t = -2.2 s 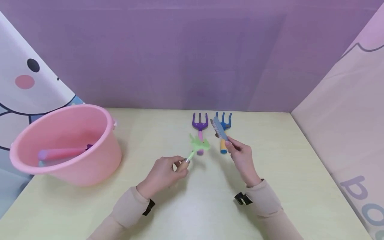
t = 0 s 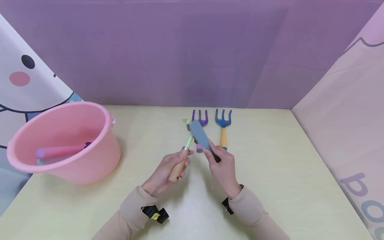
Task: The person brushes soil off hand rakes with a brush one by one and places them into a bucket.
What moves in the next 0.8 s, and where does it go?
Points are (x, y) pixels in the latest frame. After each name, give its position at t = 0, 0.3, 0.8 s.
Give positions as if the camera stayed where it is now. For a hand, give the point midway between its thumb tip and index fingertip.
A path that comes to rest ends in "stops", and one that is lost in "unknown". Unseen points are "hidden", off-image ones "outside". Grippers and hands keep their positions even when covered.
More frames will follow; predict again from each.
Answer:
blue-gray scrub brush: hidden (204, 141) (212, 128)

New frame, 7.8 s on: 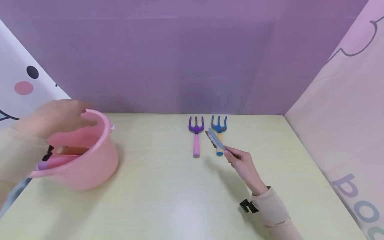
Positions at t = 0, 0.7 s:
left hand: (98, 118) (158, 132)

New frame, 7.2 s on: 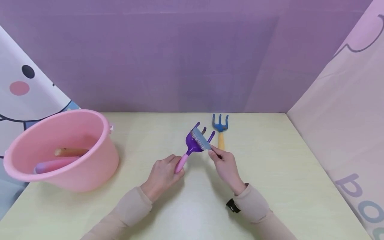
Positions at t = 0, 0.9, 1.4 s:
right hand: (208, 148) (215, 143) (213, 147)

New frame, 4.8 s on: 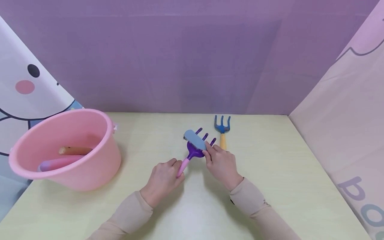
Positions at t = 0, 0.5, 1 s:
blue-gray scrub brush: (199, 143) (199, 144) (209, 136)
right hand: (203, 148) (204, 148) (213, 142)

